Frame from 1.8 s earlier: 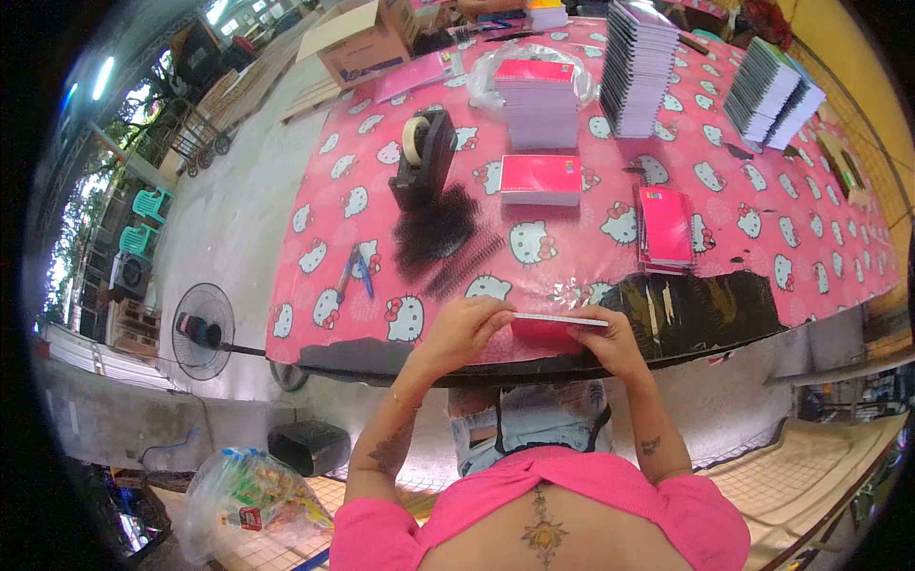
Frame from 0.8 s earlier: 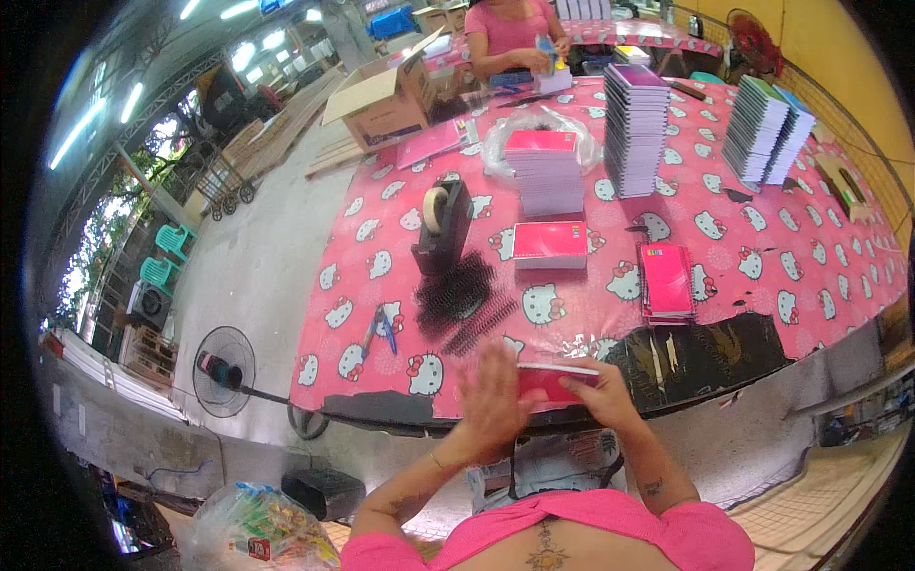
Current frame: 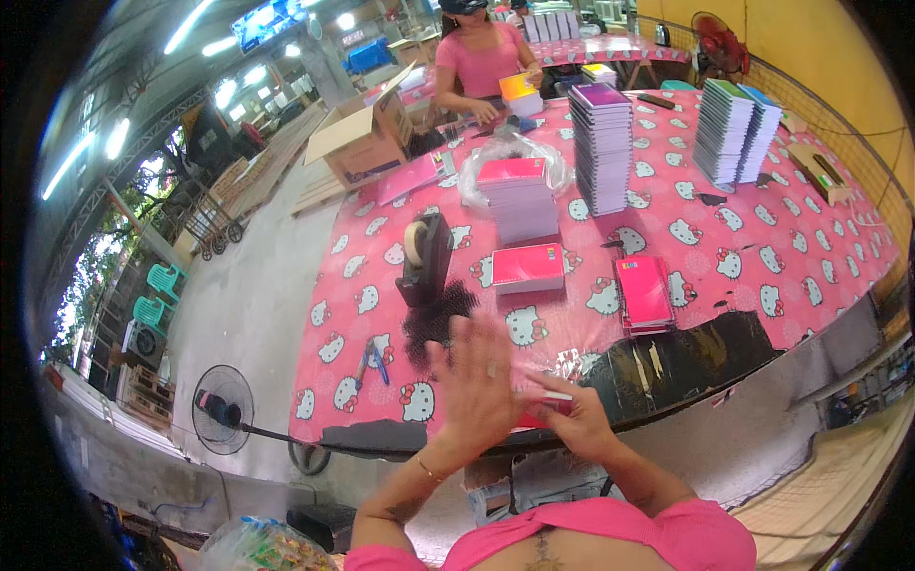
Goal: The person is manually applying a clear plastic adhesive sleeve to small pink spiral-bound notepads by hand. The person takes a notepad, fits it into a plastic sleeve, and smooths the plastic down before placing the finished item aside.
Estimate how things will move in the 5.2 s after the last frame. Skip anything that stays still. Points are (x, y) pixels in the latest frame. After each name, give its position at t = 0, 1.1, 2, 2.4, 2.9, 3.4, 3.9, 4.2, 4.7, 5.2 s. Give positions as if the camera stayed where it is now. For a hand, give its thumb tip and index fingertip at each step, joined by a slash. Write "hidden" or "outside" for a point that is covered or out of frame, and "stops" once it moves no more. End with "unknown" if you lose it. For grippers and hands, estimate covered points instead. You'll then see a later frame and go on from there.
small pink notepad: (538, 404) (524, 401) (544, 397) (546, 405) (559, 374) (636, 276) (649, 288) stops
small pink notepad: (528, 264) (528, 264) (528, 264) (528, 264) (528, 264) (523, 262) (569, 382) (556, 392) (551, 395) (547, 391)
black spiral binding coil: (482, 380) (496, 378) (555, 392) (556, 399) (564, 365) hidden hidden hidden hidden hidden
left hand: (549, 411)/(507, 347) (572, 430)/(551, 371) (553, 403)/(546, 388) (554, 407)/(546, 394) (561, 392)/(560, 374) (516, 294)/(520, 276) (550, 383)/(553, 356) (535, 394)/(532, 369) (519, 382)/(512, 357) (463, 357)/(457, 342)
right hand: (534, 408)/(529, 373) (540, 403)/(544, 352) (550, 410)/(543, 368) (572, 399)/(571, 392) (571, 387)/(576, 357) (626, 302)/(618, 297) (572, 378)/(577, 358) (563, 386)/(574, 364) (562, 393)/(556, 378) (559, 394)/(554, 378)

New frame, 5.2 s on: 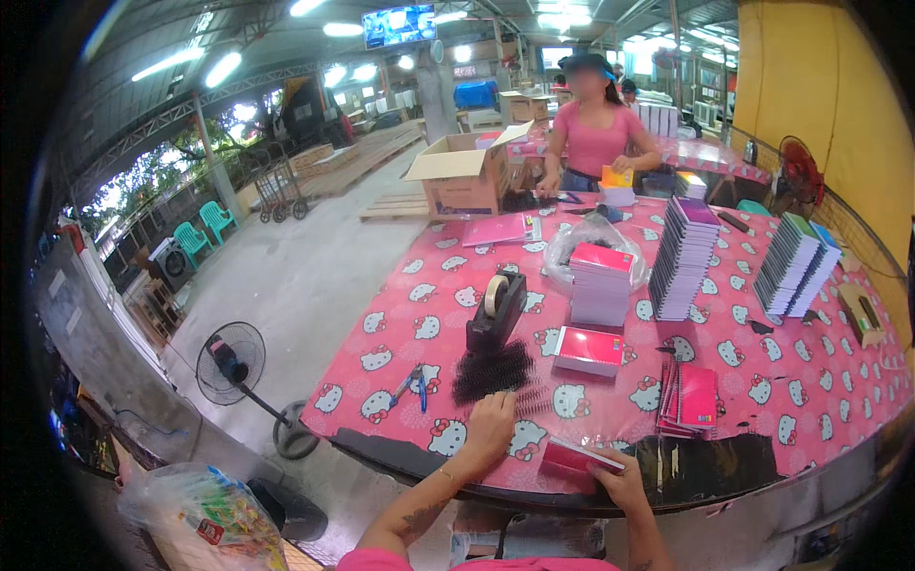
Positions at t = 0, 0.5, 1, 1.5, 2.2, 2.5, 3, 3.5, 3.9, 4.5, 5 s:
black spiral binding coil: (526, 411) (550, 440) (535, 440) (529, 437) (528, 436) (526, 434) (528, 431) (527, 430) (528, 431) (535, 439) (545, 431)
left hand: (513, 410)/(513, 395) (554, 456)/(554, 432) (543, 452)/(547, 434) (542, 449)/(541, 438) (535, 441)/(532, 441) (532, 437)/(531, 439) (533, 437)/(532, 430) (530, 439)/(530, 433) (533, 440)/(531, 432) (545, 457)/(547, 443) (569, 475)/(555, 432)

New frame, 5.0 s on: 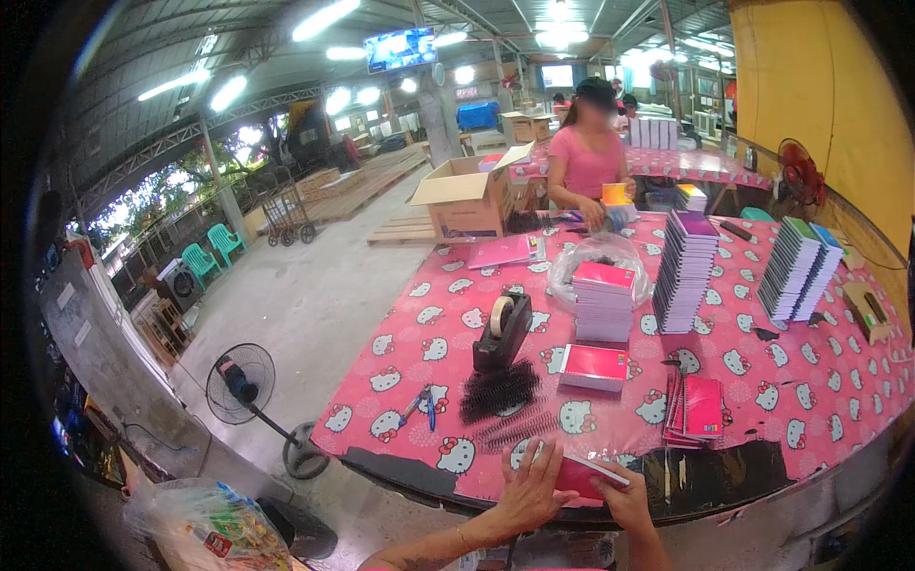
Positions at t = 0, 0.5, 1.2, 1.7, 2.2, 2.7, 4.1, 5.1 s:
small pink notepad: (586, 477) (591, 471) (595, 473) (586, 487) (583, 467) (567, 473) (593, 487) (596, 492)
black spiral binding coil: (550, 447) (567, 446) (581, 451) (593, 484) (589, 454) (592, 470) stops
left hand: (575, 489)/(560, 447) (574, 501)/(564, 455) (592, 511)/(580, 459) (596, 492)/(579, 434) (599, 518)/(595, 462) (608, 512)/(605, 457) (589, 486)/(594, 466) (599, 488)/(600, 469)
right hand: (591, 484)/(590, 468) (596, 480)/(597, 462) (598, 481)/(600, 464) (576, 492)/(578, 471) (593, 478)/(604, 447) (586, 481)/(606, 441) (611, 478)/(612, 471) (611, 481)/(610, 470)

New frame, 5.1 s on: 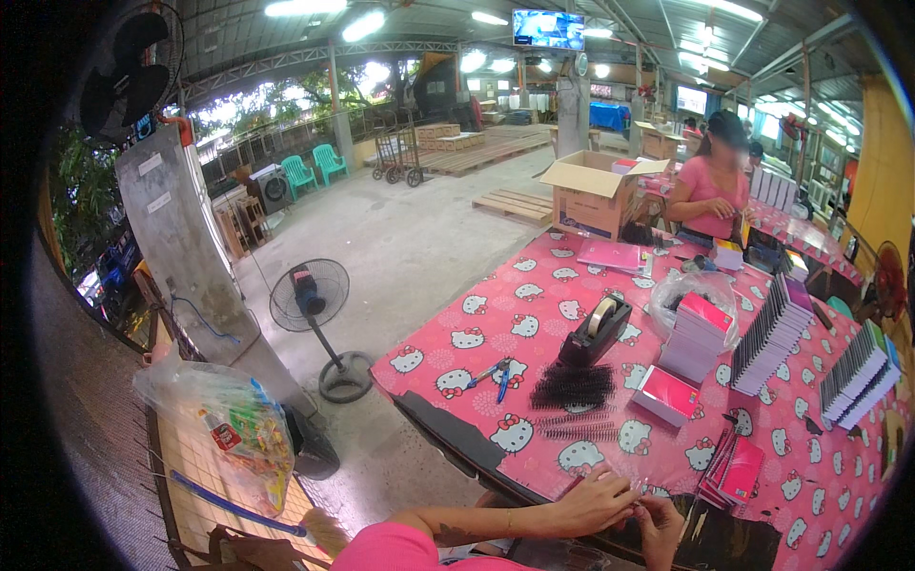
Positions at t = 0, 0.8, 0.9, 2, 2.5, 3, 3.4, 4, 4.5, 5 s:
small pink notepad: (623, 514) (623, 516) (623, 516) (624, 518) (620, 514) (697, 480) (734, 464) (734, 456) (744, 467) (744, 467)
small pink notepad: (668, 391) (668, 391) (668, 391) (668, 391) (668, 391) (668, 391) (668, 391) (661, 390) (631, 493) (627, 490)
black spiral binding coil: (636, 492) (637, 496) (637, 496) (639, 499) (633, 493) (682, 469) (718, 456) (718, 448) hidden hidden
left hand: (628, 511)/(637, 494) (629, 513)/(635, 495) (629, 513)/(634, 495) (623, 517)/(639, 497) (617, 507)/(633, 487) (637, 444)/(643, 428) (645, 406)/(656, 393) (638, 418)/(652, 408) (623, 485)/(640, 467) (575, 421)/(573, 408)
right hand: (640, 508)/(644, 497) (641, 509)/(644, 501) (641, 509)/(644, 501) (643, 506)/(646, 504) (638, 504)/(643, 493) (705, 482)/(723, 468) (745, 469)/(761, 456) (719, 472)/(757, 449) (635, 496)/(648, 484) (630, 500)/(638, 490)

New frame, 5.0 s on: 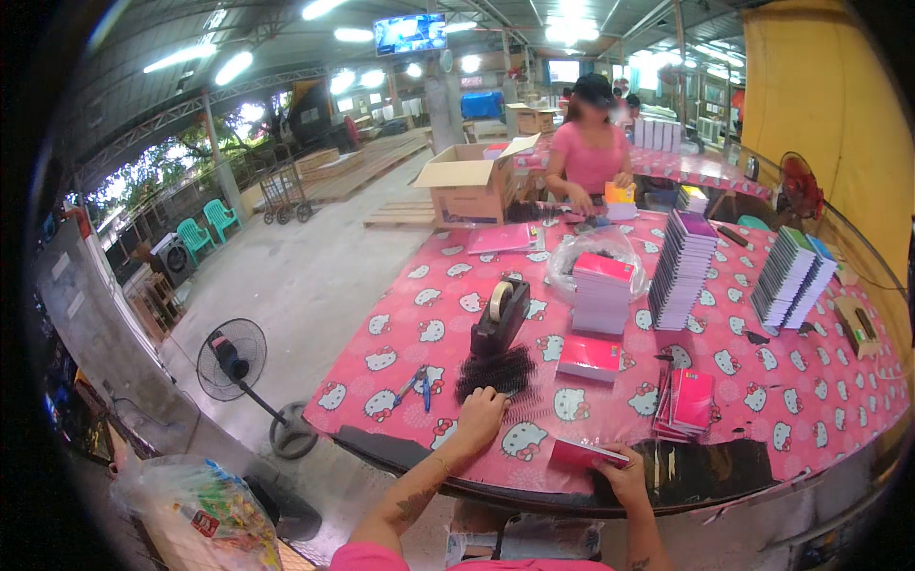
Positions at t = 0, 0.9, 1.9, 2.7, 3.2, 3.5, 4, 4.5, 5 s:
black spiral binding coil: (512, 407) (524, 405) (541, 441) (531, 432) (542, 439) (545, 437) (546, 419) (569, 432) (571, 431)
left hand: (511, 408)/(505, 396) (519, 412)/(526, 394) (546, 450)/(541, 427) (533, 441)/(533, 436) (551, 454)/(552, 441) (557, 455)/(554, 431) (568, 458)/(569, 420) (572, 470)/(568, 420) (574, 483)/(574, 433)

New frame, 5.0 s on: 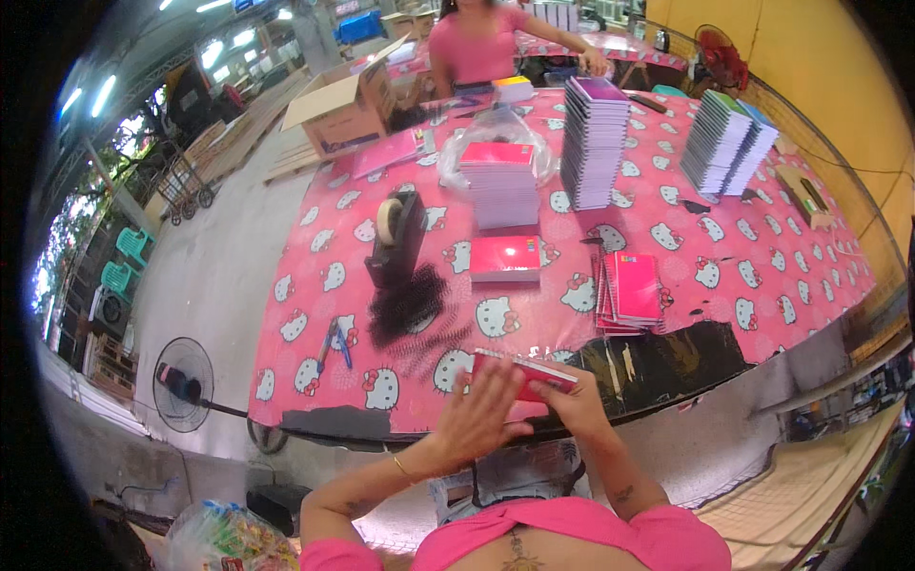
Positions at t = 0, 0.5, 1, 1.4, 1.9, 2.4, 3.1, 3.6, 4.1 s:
small pink notepad: (525, 378) (521, 398) (524, 394) (529, 401) (530, 403) (530, 401) (541, 397) (540, 398) (636, 301)
black spiral binding coil: (500, 355) (522, 391) (535, 383) (541, 384) (541, 384) (536, 387) (549, 377) (550, 380) (610, 296)
left hand: (522, 411)/(503, 357) (530, 404)/(510, 345) (545, 427)/(533, 372) (530, 395)/(529, 369) (533, 393)/(531, 376) (532, 395)/(524, 375) (532, 393)/(542, 371) (535, 394)/(545, 374) (493, 282)/(505, 265)
right hand: (528, 391)/(522, 372) (518, 405)/(510, 389) (525, 400)/(515, 378) (524, 397)/(516, 383) (541, 394)/(534, 376) (554, 388)/(553, 383) (563, 385)/(564, 367) (565, 387)/(562, 368) (614, 323)/(627, 293)

